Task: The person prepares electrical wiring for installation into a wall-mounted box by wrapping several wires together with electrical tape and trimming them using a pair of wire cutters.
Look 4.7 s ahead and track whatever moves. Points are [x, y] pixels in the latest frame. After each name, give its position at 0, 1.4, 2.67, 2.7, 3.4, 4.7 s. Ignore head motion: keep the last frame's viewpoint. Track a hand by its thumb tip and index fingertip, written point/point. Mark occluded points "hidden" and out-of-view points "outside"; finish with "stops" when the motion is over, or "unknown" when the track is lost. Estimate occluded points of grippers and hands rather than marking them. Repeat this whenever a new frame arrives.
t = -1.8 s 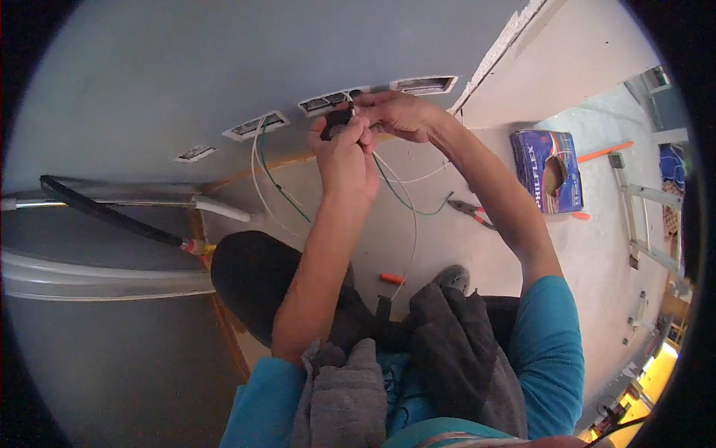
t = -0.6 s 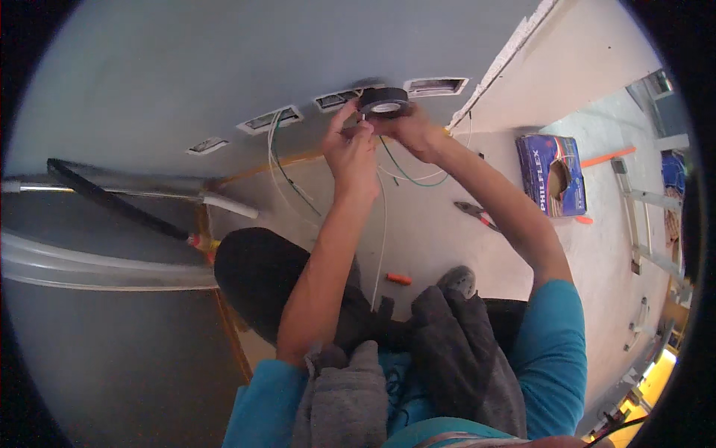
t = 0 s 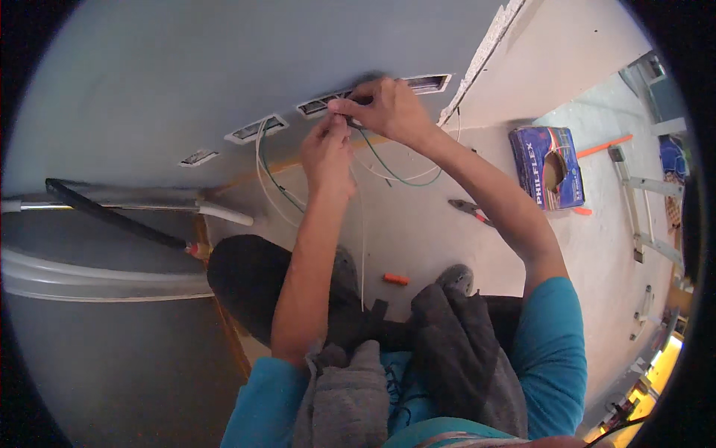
black electrical tape roll: [364, 99] [327, 119] [340, 132] [337, 132] [338, 109] [347, 108]
left hand: [347, 119]/[345, 114] [352, 127]/[323, 112] [347, 130]/[343, 127] [348, 130]/[345, 128] [341, 136]/[313, 125] [340, 133]/[316, 120]
right hand: [337, 103]/[361, 103] [353, 126]/[345, 112] [359, 124]/[354, 124] [357, 124]/[351, 124] [328, 119]/[329, 94] [343, 110]/[340, 100]

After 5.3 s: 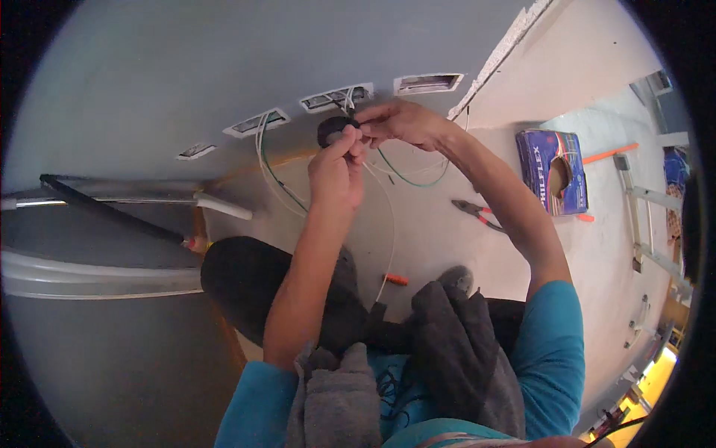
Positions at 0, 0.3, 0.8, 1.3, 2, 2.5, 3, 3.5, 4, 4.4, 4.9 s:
black electrical tape roll: [336, 131] [326, 127] [377, 125] [347, 131] [331, 115] [374, 135] [350, 134] [329, 113] [332, 117] [366, 121] [376, 134]
left hand: [350, 130]/[351, 131] [358, 133]/[330, 118] [350, 132]/[319, 117] [348, 132]/[334, 126] [349, 137]/[329, 122] [353, 131]/[333, 123] [348, 134]/[337, 134] [355, 131]/[357, 133] [351, 132]/[346, 127] [349, 129]/[351, 121] [351, 126]/[352, 122]
right hand: [364, 129]/[354, 125] [344, 125]/[335, 101] [368, 106]/[369, 110] [366, 129]/[354, 123] [330, 129]/[328, 99] [378, 123]/[367, 122] [363, 134]/[353, 124] [367, 128]/[361, 110] [351, 115]/[343, 85] [344, 120]/[364, 127] [362, 122]/[361, 130]

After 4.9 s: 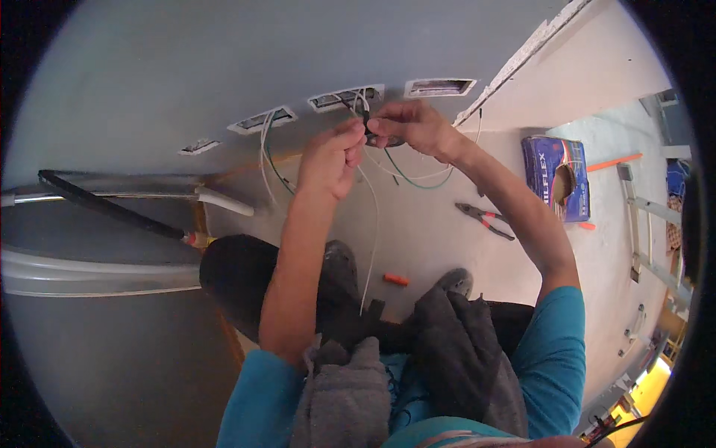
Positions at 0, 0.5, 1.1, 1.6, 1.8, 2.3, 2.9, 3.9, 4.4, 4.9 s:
black electrical tape roll: [385, 137] [360, 134] [339, 121] [364, 111] [381, 120] [373, 126] [335, 116] [373, 118] [342, 116] [331, 112]
taped bundle of white and green wires: [364, 129] [364, 130] [365, 131] [360, 131] [359, 131] [362, 123] [366, 127] [347, 121] [369, 123] [364, 127]
left hand: [359, 128]/[360, 123] [355, 131]/[358, 132] [361, 133]/[341, 122] [348, 132]/[334, 121] [355, 130]/[359, 128] [360, 126]/[360, 123] [364, 128]/[363, 128] [341, 121]/[343, 114] [361, 118]/[362, 119] [360, 136]/[348, 120]
right hand: [371, 124]/[369, 132] [369, 127]/[350, 120] [373, 122]/[366, 102] [366, 117]/[359, 90] [383, 122]/[379, 104] [384, 124]/[372, 113] [363, 128]/[353, 116] [381, 117]/[375, 108] [369, 116]/[352, 112] [373, 110]/[369, 96]

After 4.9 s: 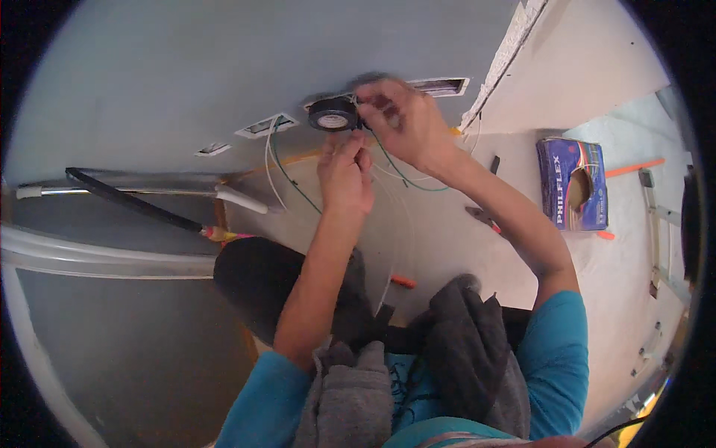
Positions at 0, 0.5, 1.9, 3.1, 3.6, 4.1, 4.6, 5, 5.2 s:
black electrical tape roll: [332, 114] [370, 108] [358, 123] [382, 124] [381, 130] [375, 131] [337, 121] [339, 109] [374, 118]
taped bundle of white and green wires: [362, 128] [352, 128] [374, 139] [365, 131] [359, 124] [362, 121] [363, 123] [359, 140] [358, 131]
left hand: [359, 136]/[349, 122] [339, 131]/[339, 123] [360, 132]/[362, 131] [361, 116]/[370, 124] [354, 116]/[353, 122] [360, 120]/[363, 118] [346, 112]/[350, 110] [352, 124]/[326, 111] [347, 119]/[350, 117]
right hand: [369, 111]/[366, 97] [376, 114]/[371, 91] [383, 130]/[374, 106] [348, 112]/[390, 105] [371, 115]/[375, 119] [370, 118]/[369, 118] [364, 110]/[354, 106] [336, 125]/[335, 93] [350, 93]/[375, 107]

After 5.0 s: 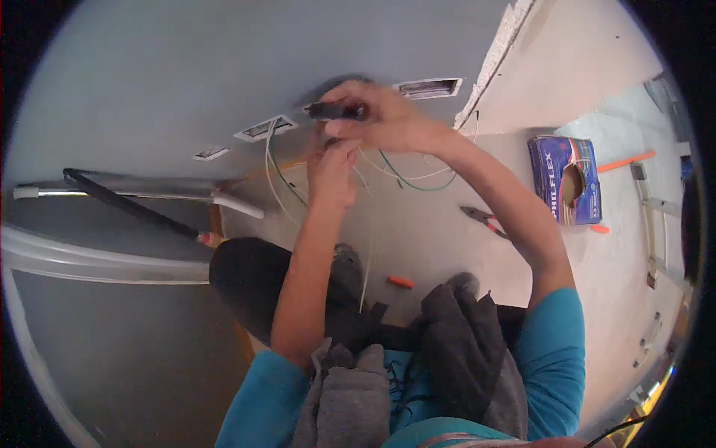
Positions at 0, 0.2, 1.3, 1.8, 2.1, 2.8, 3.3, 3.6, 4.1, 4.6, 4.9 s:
black electrical tape roll: [336, 112] [368, 121] [363, 141] [332, 133] [330, 130] [386, 126] [387, 133] [387, 135] [446, 135] [451, 189] [452, 213]
taped bundle of white and green wires: [354, 143] [352, 135] [351, 134] [354, 133] [354, 158] [366, 131] [369, 123] [363, 126] [376, 114] [367, 128] [359, 128]
left hand: [347, 128]/[321, 116] [341, 123]/[344, 122] [341, 135]/[341, 132] [344, 137]/[346, 140] [348, 139]/[318, 122] [369, 124]/[377, 128] [379, 120]/[380, 131] [378, 120]/[378, 133] [386, 116]/[390, 130] [372, 123]/[364, 121] [367, 132]/[369, 134]
right hand: [333, 128]/[331, 97] [346, 96]/[369, 110] [356, 129]/[352, 128] [358, 127]/[348, 118] [337, 136]/[332, 108] [376, 131]/[382, 126] [386, 129]/[388, 121] [380, 129]/[385, 123] [434, 128]/[441, 132] [483, 194]/[487, 193] [449, 218]/[452, 213]

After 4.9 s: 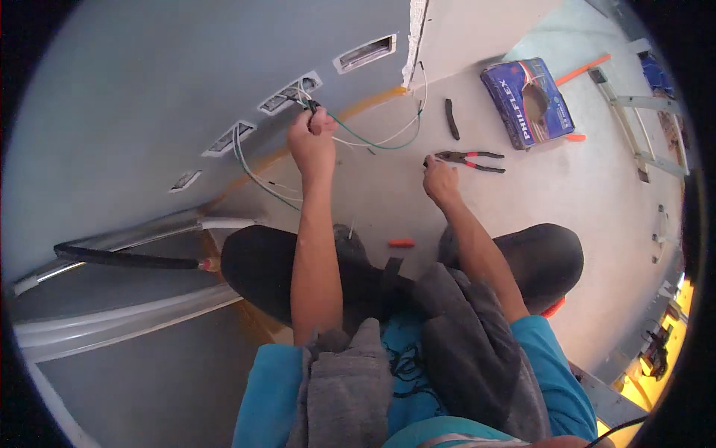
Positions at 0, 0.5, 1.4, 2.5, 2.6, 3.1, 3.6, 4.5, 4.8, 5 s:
taped bundle of white and green wires: [315, 111] [317, 110] [312, 120] [324, 117] [319, 116] [301, 107] [293, 98] [321, 126] stops
loose bunch of white and green wires: [248, 174] [248, 174] [248, 174] [249, 180] [246, 181] [240, 179] [259, 179] [273, 181] [268, 184] [267, 192]
left hand: [324, 112]/[326, 114] [325, 111]/[330, 114] [309, 133]/[297, 141] [261, 195]/[271, 197] [256, 199]/[265, 202] [248, 206]/[257, 209] [279, 214]/[286, 220] [316, 192]/[332, 193] [301, 194]/[315, 190] [294, 209]/[299, 210]
right hand: [427, 170]/[429, 164] [434, 165]/[436, 163] [317, 123]/[304, 123] [327, 128]/[327, 115] [320, 128]/[321, 112] [304, 121]/[307, 114] [295, 107]/[300, 102] [317, 201]/[305, 189] [339, 204]/[334, 202] [339, 202]/[339, 203]

